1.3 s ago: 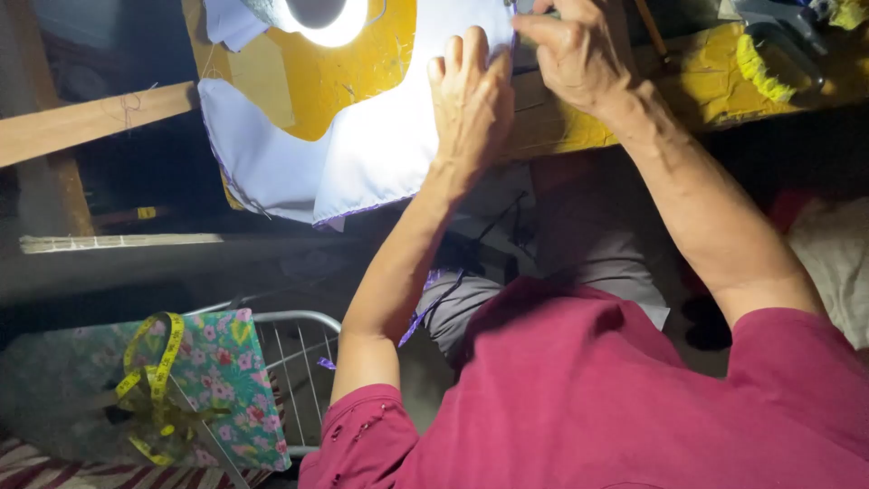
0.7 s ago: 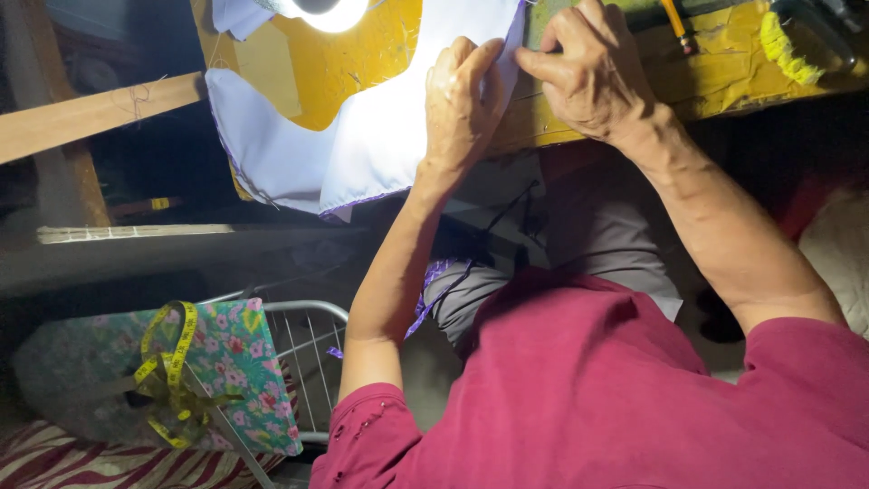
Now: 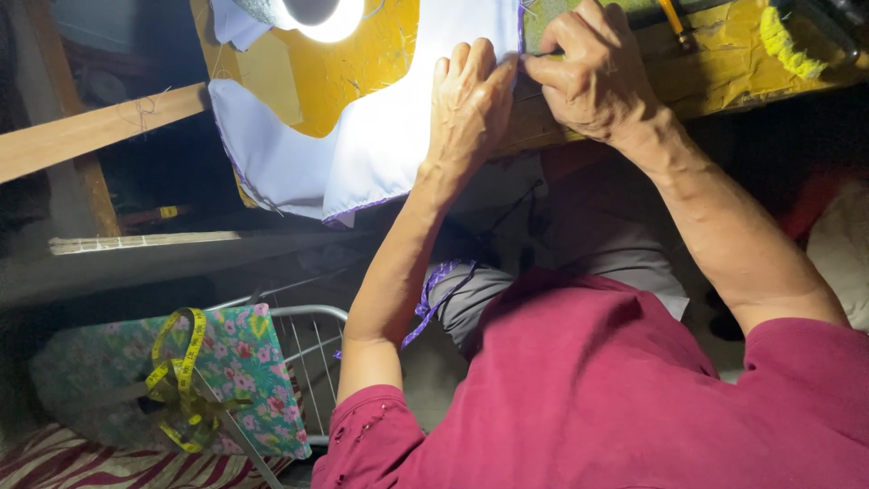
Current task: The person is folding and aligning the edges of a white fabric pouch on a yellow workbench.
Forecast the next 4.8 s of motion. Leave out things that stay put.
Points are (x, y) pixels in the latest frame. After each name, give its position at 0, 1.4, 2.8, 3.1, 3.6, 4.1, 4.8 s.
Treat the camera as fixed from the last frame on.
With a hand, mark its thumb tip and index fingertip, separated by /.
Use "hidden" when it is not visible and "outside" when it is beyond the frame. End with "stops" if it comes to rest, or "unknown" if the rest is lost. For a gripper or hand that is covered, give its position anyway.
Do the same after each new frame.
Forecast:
left hand: (504, 69)/(508, 59) (509, 71)/(520, 44) (498, 51)/(498, 55) (491, 66)/(490, 55) (502, 67)/(510, 44) (503, 67)/(511, 58) (506, 73)/(519, 45)
right hand: (541, 46)/(546, 71) (544, 16)/(523, 29) (570, 27)/(534, 12) (553, 58)/(521, 53) (554, 51)/(532, 60) (568, 52)/(529, 41) (559, 30)/(519, 31)

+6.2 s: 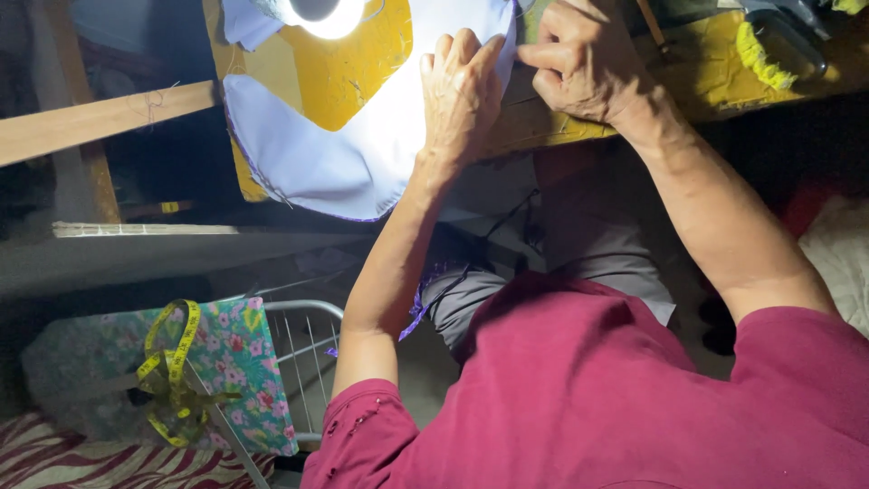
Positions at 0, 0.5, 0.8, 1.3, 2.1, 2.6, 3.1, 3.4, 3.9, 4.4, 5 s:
left hand: (489, 68)/(499, 40) (504, 57)/(510, 46) (502, 69)/(515, 49) (502, 67)/(512, 37) (482, 55)/(487, 38) (487, 55)/(500, 32) (491, 54)/(506, 38) (493, 52)/(506, 38) (498, 59)/(510, 40) (500, 68)/(508, 36) (497, 54)/(510, 15)
right hand: (549, 59)/(525, 60) (549, 58)/(526, 52) (549, 40)/(520, 37) (547, 35)/(511, 22) (545, 54)/(509, 47) (546, 50)/(518, 47) (546, 52)/(520, 48) (545, 49)/(517, 46) (551, 41)/(516, 37) (546, 32)/(506, 28) (546, 18)/(507, 6)

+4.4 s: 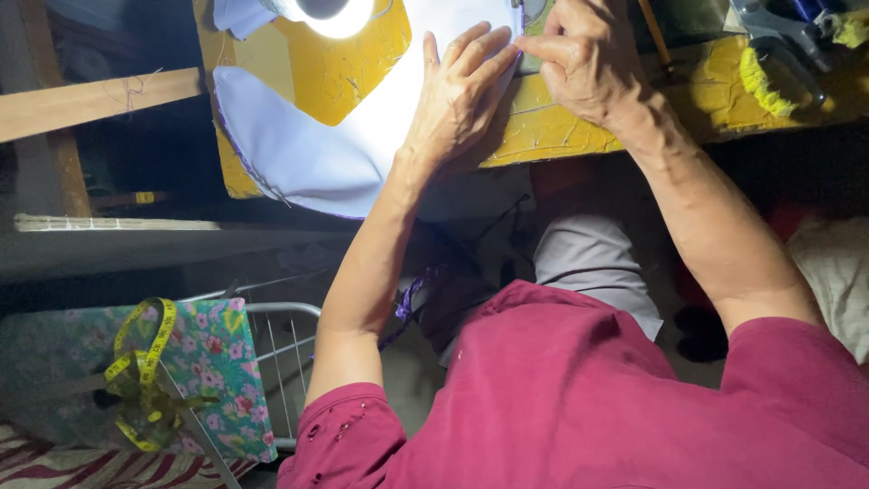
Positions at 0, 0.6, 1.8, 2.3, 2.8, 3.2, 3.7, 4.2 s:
left hand: (505, 78)/(515, 46) (502, 63)/(518, 25) (493, 80)/(516, 46) (491, 85)/(518, 43) (501, 85)/(514, 43) (494, 77)/(514, 29) (489, 78)/(497, 51) (483, 76)/(509, 41)
right hand: (554, 45)/(514, 38) (554, 31)/(515, 16) (555, 65)/(536, 71) (565, 52)/(523, 34) (555, 42)/(516, 34) (552, 36)/(513, 21) (551, 66)/(521, 63) (550, 72)/(526, 67)

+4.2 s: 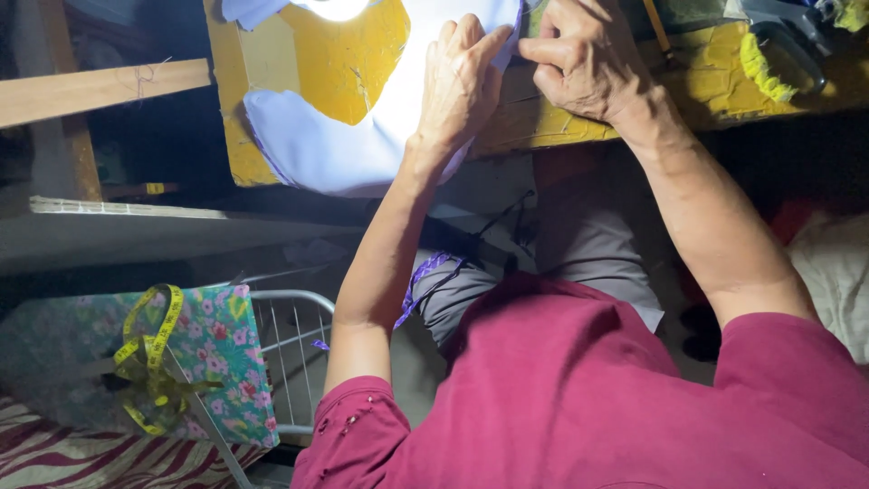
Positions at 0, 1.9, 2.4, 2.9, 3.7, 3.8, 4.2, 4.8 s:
white fabric pouch with purple edging: (401, 113) (405, 131) (374, 130) (373, 126) (402, 114) (402, 113) (401, 113) (407, 108)
left hand: (483, 61)/(509, 25) (289, 133)/(273, 135) (213, 107)/(161, 110) (455, 146)/(437, 129) (476, 75)/(481, 41) (466, 60)/(503, 47) (501, 63)/(496, 53) (461, 42)/(509, 31)

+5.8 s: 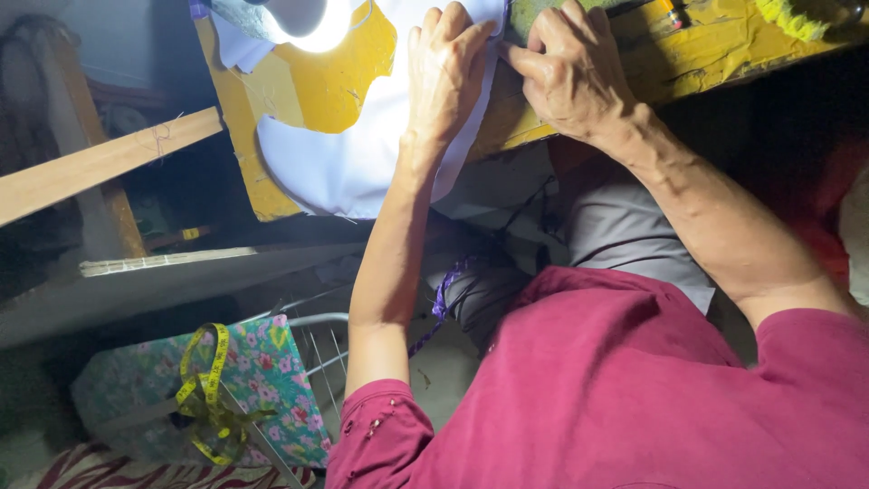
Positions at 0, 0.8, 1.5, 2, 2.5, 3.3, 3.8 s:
left hand: (481, 33)/(493, 22) (486, 26)/(494, 28) (495, 44)/(506, 16) (497, 38)/(504, 7) (492, 44)/(490, 44) (497, 50)/(495, 51) (494, 60)/(504, 39)
right hand: (543, 58)/(520, 58) (538, 27)/(510, 20) (532, 10)/(501, 8) outside (534, 48)/(512, 51) (538, 56)/(530, 60) (533, 25)/(494, 25)

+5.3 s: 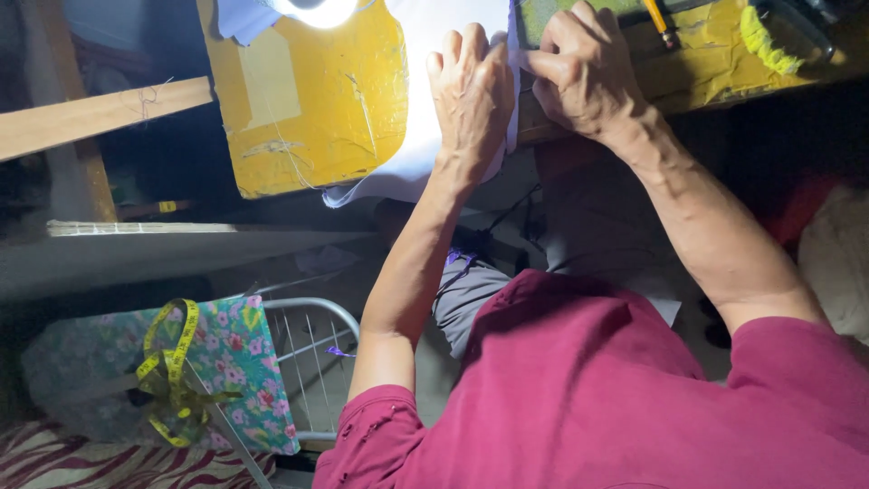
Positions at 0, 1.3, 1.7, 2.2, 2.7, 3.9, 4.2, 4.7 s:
left hand: (498, 52)/(498, 41) (502, 55)/(512, 53) (498, 76)/(512, 61) (510, 74)/(515, 55) (509, 49)/(515, 31) (513, 70)/(515, 64) (513, 70)/(516, 62) (522, 68)/(517, 75)
right hand: (545, 64)/(530, 63) (561, 60)/(538, 53) (542, 51)/(513, 42) (531, 41)/(509, 37) (536, 9)/(504, 6) (545, 70)/(549, 76) (549, 70)/(555, 77) (557, 48)/(527, 43)

